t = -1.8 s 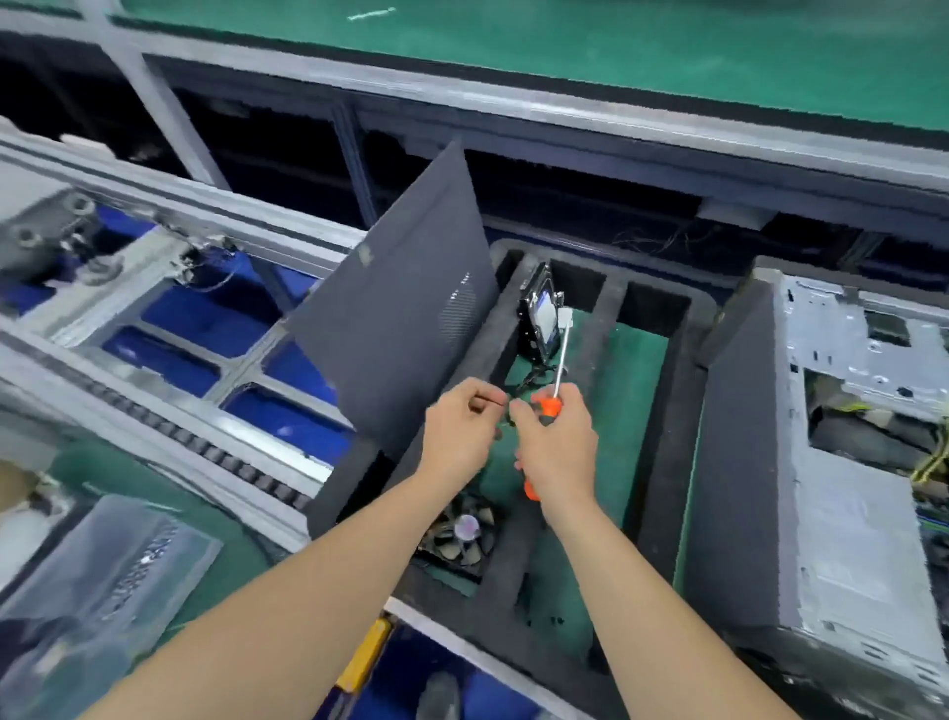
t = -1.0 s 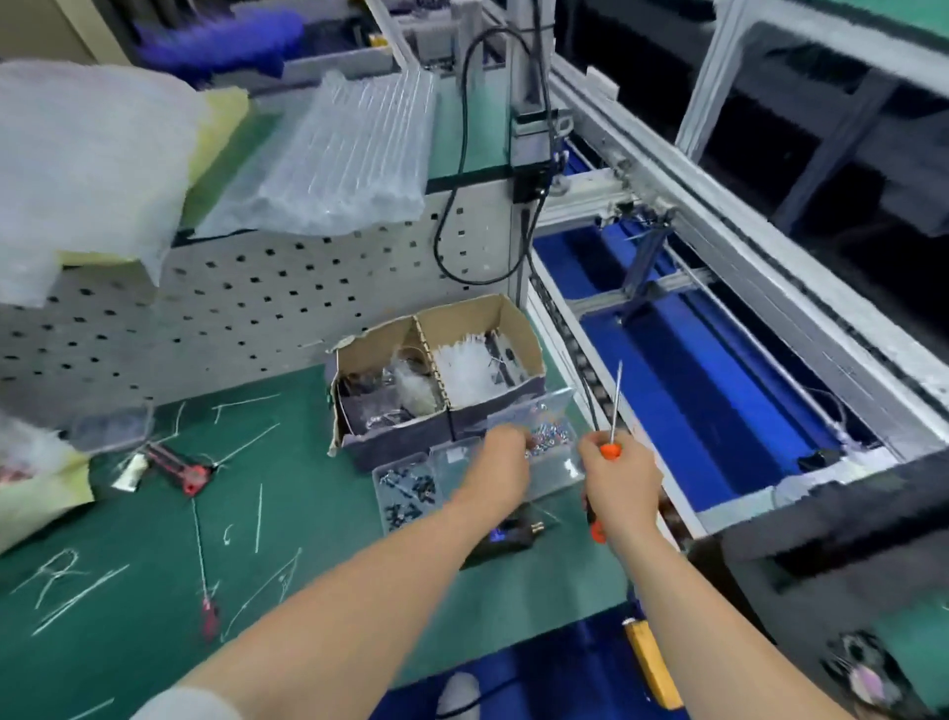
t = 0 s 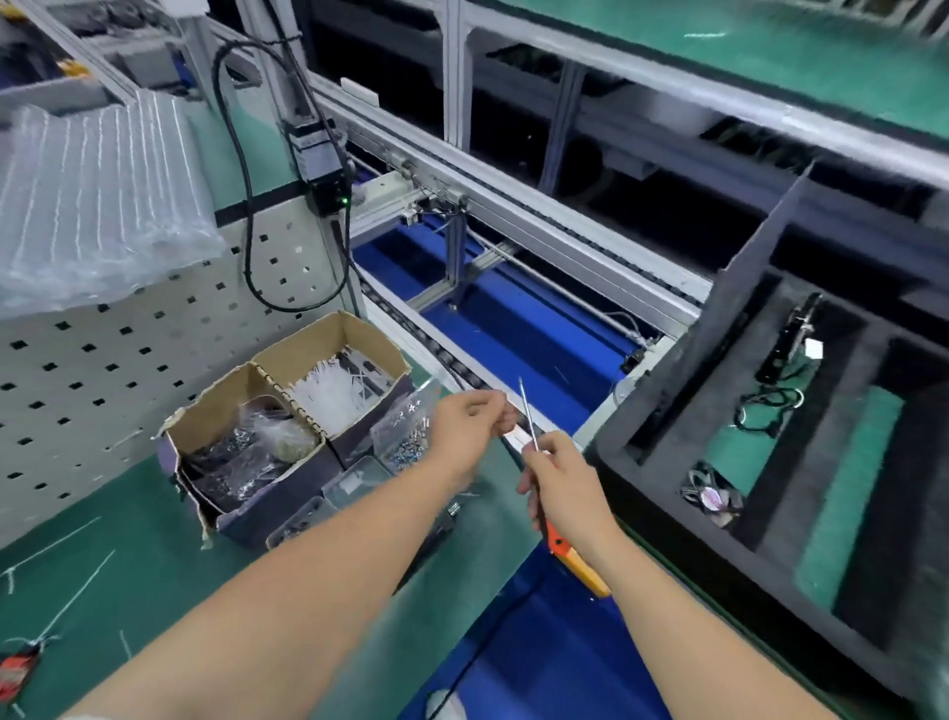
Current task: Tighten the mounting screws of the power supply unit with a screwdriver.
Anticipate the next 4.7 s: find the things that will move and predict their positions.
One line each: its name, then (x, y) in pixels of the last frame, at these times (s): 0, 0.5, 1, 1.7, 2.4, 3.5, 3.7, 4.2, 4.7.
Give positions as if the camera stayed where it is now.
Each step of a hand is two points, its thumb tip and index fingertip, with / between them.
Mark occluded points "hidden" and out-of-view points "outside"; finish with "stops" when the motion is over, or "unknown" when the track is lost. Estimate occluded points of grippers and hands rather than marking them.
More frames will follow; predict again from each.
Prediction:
orange and black screwdriver: (540, 468) outside outside outside outside outside outside outside outside
small silver screw: hidden (830, 520) outside outside outside outside outside outside outside
left hand: (501, 402)/(504, 405) (840, 512)/(856, 534) outside outside outside outside outside outside outside
right hand: (529, 451)/(530, 458) (922, 667)/(897, 662) outside outside outside outside outside outside outside

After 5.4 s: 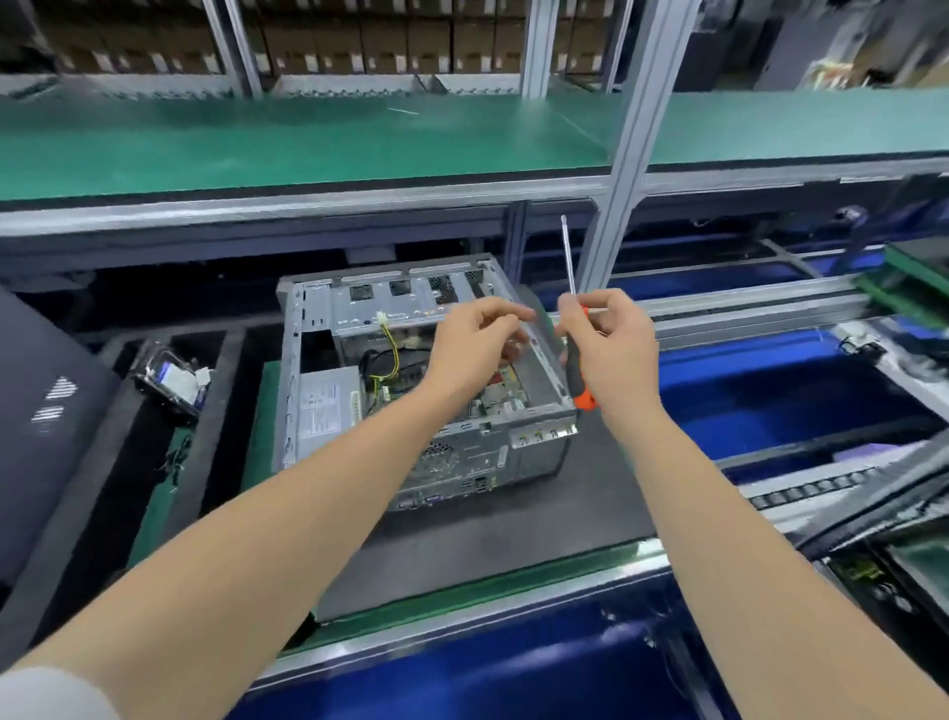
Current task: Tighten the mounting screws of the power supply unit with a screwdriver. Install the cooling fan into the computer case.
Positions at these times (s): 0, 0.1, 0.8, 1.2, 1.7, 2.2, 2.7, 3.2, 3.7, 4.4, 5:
orange and black screwdriver: (574, 315) (605, 314) (562, 411) (564, 408) (573, 457) stops
black square cooling fan: (128, 597) (128, 597) (128, 597) (128, 597) (128, 597) (128, 597) (128, 597) (128, 597) (147, 603) (86, 356) (293, 265)
left hand: (507, 322)/(533, 321) (517, 324)/(540, 323) (477, 351)/(491, 353) (439, 326)/(452, 325) (232, 331)/(259, 319) (78, 411)/(101, 398) (130, 502)/(156, 491) (137, 558)/(154, 550) (118, 639)/(185, 526) (127, 379)/(99, 340) (265, 241)/(288, 255)
right hand: (567, 294)/(570, 310) (599, 301)/(599, 313) (555, 412)/(567, 412) (550, 386)/(563, 387) (437, 255)/(430, 254) (185, 316)/(175, 319) (156, 423)/(159, 427) (166, 455)/(179, 452) (164, 467)/(182, 462) (149, 400)/(164, 372) (345, 303)/(355, 313)

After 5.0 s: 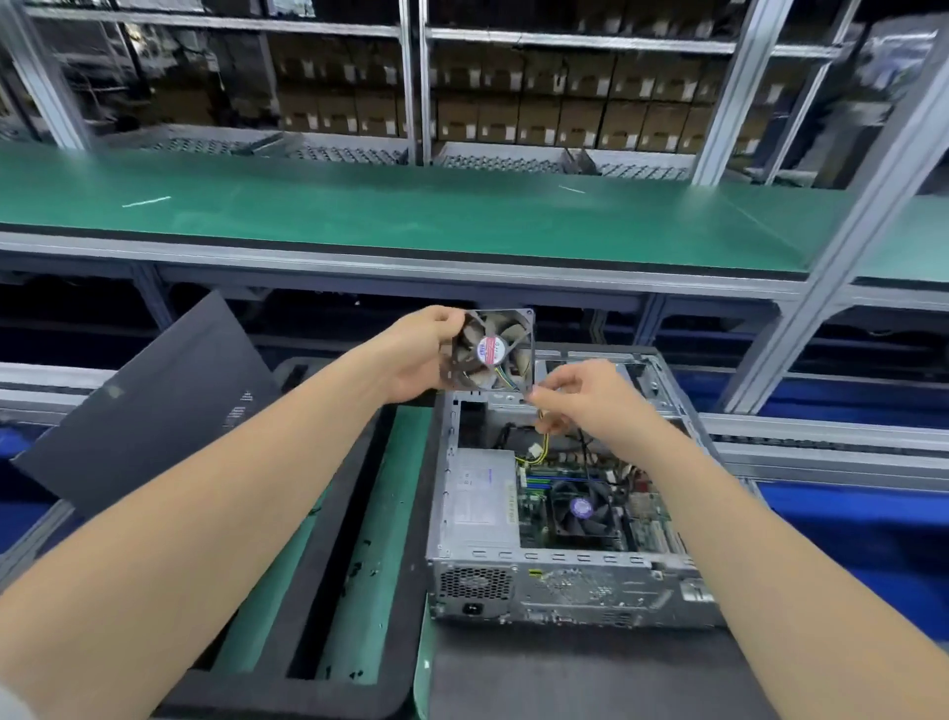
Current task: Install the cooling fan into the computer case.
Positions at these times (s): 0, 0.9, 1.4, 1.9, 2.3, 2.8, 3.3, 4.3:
black square cooling fan: (491, 350) (559, 416) (585, 499) (596, 536) (582, 554) (578, 557) (577, 542) (577, 543)
left hand: (465, 320)/(479, 334) (533, 388)/(537, 390) (569, 472)/(573, 462) (582, 526)/(593, 522) (574, 539)/(577, 537) (573, 542)/(580, 537) (573, 524)/(577, 521) (576, 521)/(580, 521)
right hand: (528, 394)/(534, 405) (683, 493)/(659, 478) (649, 527)/(641, 512) (642, 551)/(642, 542) (647, 554)/(638, 546) (636, 563)/(632, 546) (634, 567)/(631, 540) (637, 583)/(626, 536)

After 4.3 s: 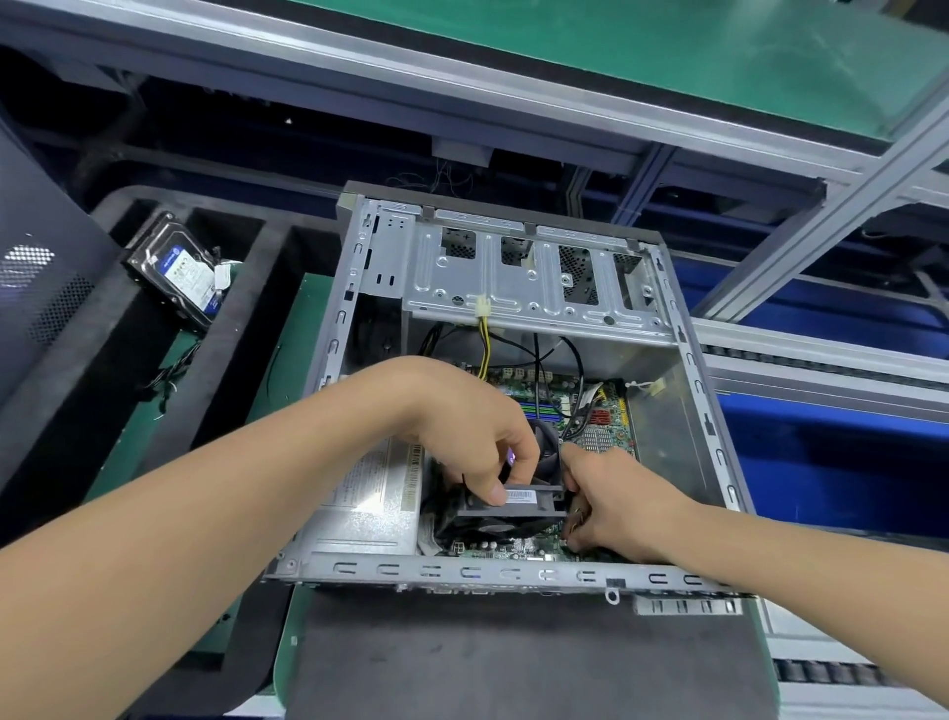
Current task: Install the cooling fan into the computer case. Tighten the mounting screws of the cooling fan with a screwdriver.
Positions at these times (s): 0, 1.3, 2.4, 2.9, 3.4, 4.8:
orange and black screwdriver: (692, 595) (692, 595) (692, 595) (692, 595) (692, 595) (122, 325)
black square cooling fan: (506, 511) (507, 536) (504, 534) (509, 534) (502, 518) hidden
left hand: (507, 495)/(512, 491) (473, 539)/(493, 539) (468, 537)/(485, 537) (517, 517)/(494, 521) (543, 483)/(501, 491) outside/(41, 324)
right hand: (574, 546)/(571, 493) (536, 542)/(534, 543) (540, 548)/(539, 552) (561, 500)/(558, 506) (755, 544)/(745, 542) (132, 336)/(134, 355)

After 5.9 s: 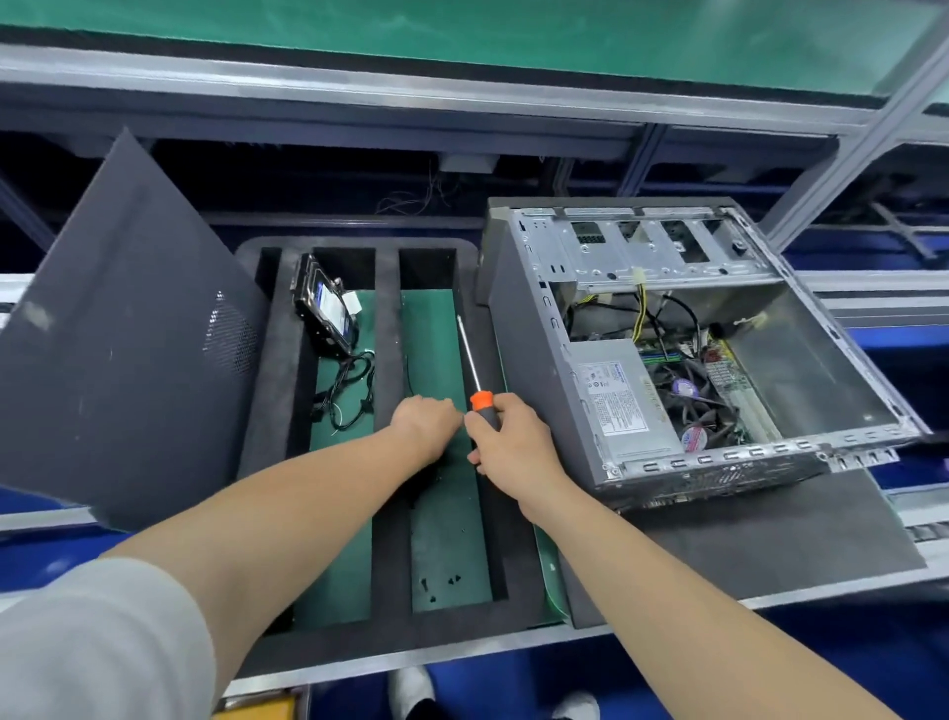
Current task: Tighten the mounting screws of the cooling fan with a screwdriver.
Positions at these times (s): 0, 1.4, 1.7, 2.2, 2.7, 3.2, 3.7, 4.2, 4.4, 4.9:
orange and black screwdriver: (482, 401) (492, 419) (494, 434) (492, 429) (475, 430) (729, 497) outside outside outside outside
small black screw: hidden hidden hidden hidden (429, 340) (617, 317) (847, 414) (886, 457) outside (913, 438)
left hand: (431, 431)/(439, 425) (443, 397)/(449, 397) (436, 404)/(426, 389) (439, 384)/(441, 389) (430, 326)/(439, 324) (623, 308)/(646, 305) (845, 410)/(886, 405) (901, 462)/(906, 445) (881, 459)/(879, 436) (723, 411)/(703, 402)
right hand: (470, 413)/(474, 413) (488, 438)/(494, 421) (491, 454)/(496, 435) (486, 448)/(490, 430) (469, 448)/(465, 439) (681, 505)/(667, 516) outside/(936, 555) outside/(930, 627) outside/(923, 599) (919, 562)/(896, 563)

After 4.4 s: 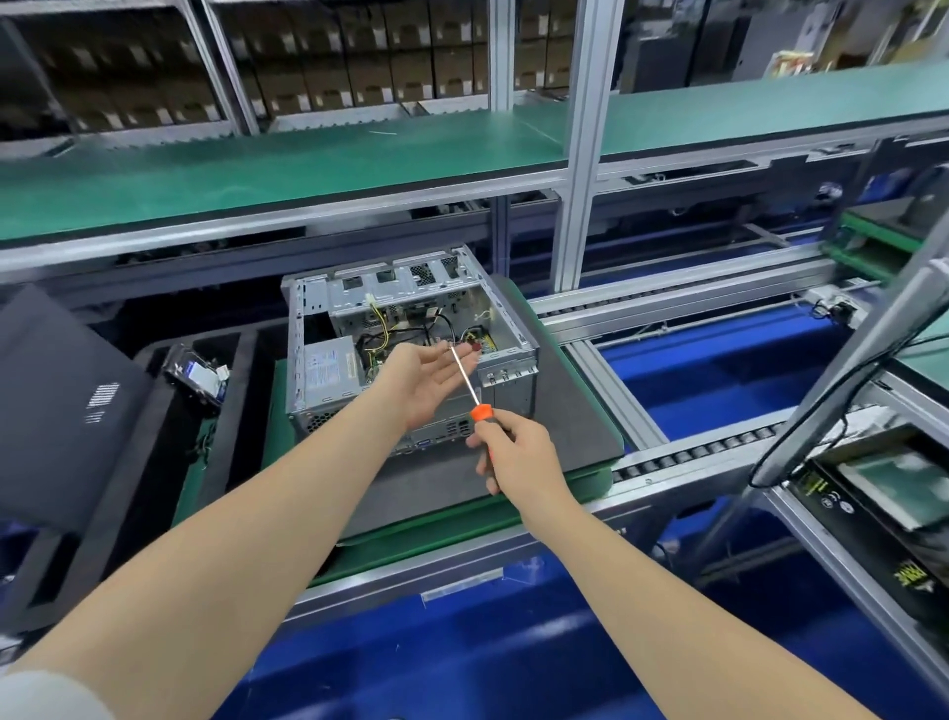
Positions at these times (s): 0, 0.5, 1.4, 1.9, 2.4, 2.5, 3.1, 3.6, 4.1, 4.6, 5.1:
orange and black screwdriver: (482, 413) (495, 410) (483, 442) (474, 460) (469, 458) (468, 457) stops
small black screw: (452, 347) (467, 342) (446, 369) (439, 394) (439, 392) stops
left hand: (445, 357)/(454, 347) (423, 368)/(421, 369) (413, 373)/(435, 379) (414, 375)/(440, 374) (406, 376)/(432, 380) stops
right hand: (479, 416)/(467, 430) (495, 418)/(481, 422) (481, 444)/(471, 442) (475, 461)/(463, 462) (469, 459)/(458, 459) (467, 457)/(456, 459) stops

